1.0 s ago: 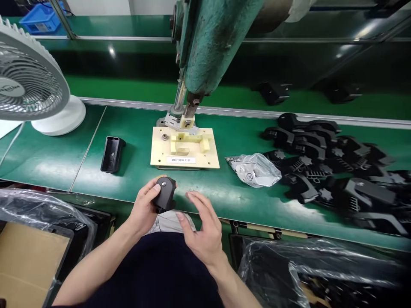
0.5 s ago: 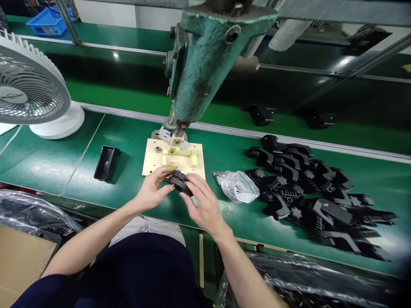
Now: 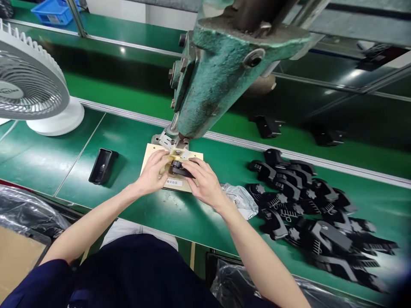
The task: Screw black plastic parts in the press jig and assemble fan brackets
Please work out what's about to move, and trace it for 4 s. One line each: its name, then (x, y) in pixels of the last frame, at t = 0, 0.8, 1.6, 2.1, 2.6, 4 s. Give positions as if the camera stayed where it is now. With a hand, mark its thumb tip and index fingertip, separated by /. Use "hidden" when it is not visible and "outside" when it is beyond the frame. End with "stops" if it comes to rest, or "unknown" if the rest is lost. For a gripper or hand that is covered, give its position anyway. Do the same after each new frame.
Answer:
black plastic bracket arm with knob: (180, 169) (182, 188) (177, 174) (173, 164) (177, 169) (176, 165)
left hand: (165, 170)/(173, 160) (175, 182)/(171, 178) (174, 162)/(172, 170) (152, 173)/(156, 169) (173, 170)/(167, 150) (156, 175)/(154, 164)
right hand: (187, 175)/(179, 164) (186, 193)/(184, 176) (179, 178)/(175, 166) (172, 169)/(171, 158) (196, 179)/(199, 171) (239, 201)/(238, 201)

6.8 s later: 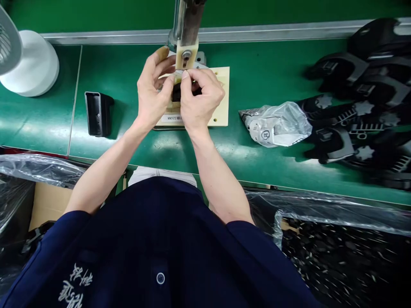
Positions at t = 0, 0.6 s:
left hand: (180, 71)/(172, 45) (184, 67)/(168, 28)

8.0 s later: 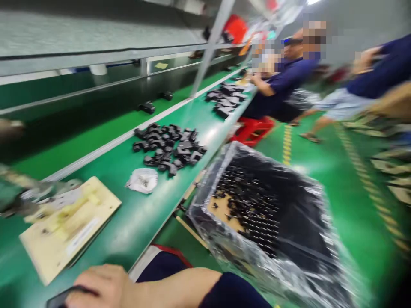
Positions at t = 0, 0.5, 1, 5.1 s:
black plastic bracket arm with knob: (67, 299) (60, 286) (62, 288) hidden
right hand: outside/(65, 306) (70, 288)/(53, 277) (66, 295)/(57, 279) unknown

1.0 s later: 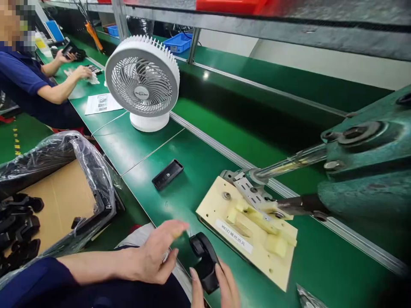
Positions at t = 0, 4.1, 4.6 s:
left hand: (174, 249)/(186, 226) (160, 223)/(171, 210) (127, 136)/(128, 127)

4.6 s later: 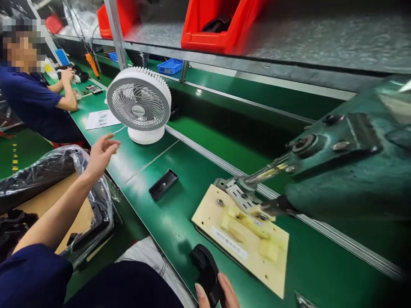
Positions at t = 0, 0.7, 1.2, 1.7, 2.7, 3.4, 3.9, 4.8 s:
black plastic bracket arm with knob: hidden (209, 265) (205, 266) (205, 272) (193, 259) (178, 249) (176, 258) (159, 240)
black rectangular plastic housing: (163, 185) (169, 197) (166, 220) (168, 222) (160, 234) (158, 230) (160, 233) (149, 246)
left hand: (124, 149)/(125, 142) (170, 193)/(175, 198) (165, 212)/(172, 217) (162, 208)/(172, 213) (162, 224)/(166, 231) (158, 215)/(165, 218) (162, 221)/(168, 226) (159, 223)/(146, 239)

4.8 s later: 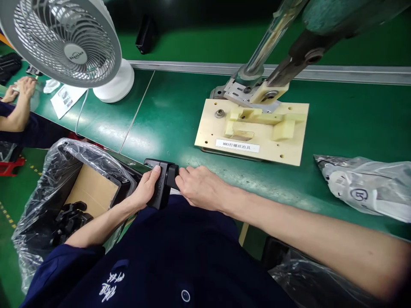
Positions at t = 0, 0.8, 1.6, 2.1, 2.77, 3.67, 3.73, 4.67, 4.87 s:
black plastic bracket arm with knob: (173, 176) (172, 184) (169, 143) (173, 146) (184, 151) (195, 161) (195, 161) (183, 157) (171, 143)
black rectangular plastic housing: (159, 183) (157, 179) (152, 160) (154, 161) (162, 161) (173, 171) (174, 171) (177, 181) (172, 169)
left hand: (161, 162)/(160, 180) (160, 160)/(159, 177) (144, 139)/(157, 155) (148, 140)/(157, 157) (160, 148)/(165, 159) (173, 182)/(178, 160) (173, 182)/(177, 161) (169, 167)/(170, 158) (163, 149)/(162, 157)
right hand: (184, 182)/(184, 183) (177, 190)/(181, 189) (187, 165)/(192, 151) (183, 167)/(184, 160) (162, 178)/(165, 167) unknown

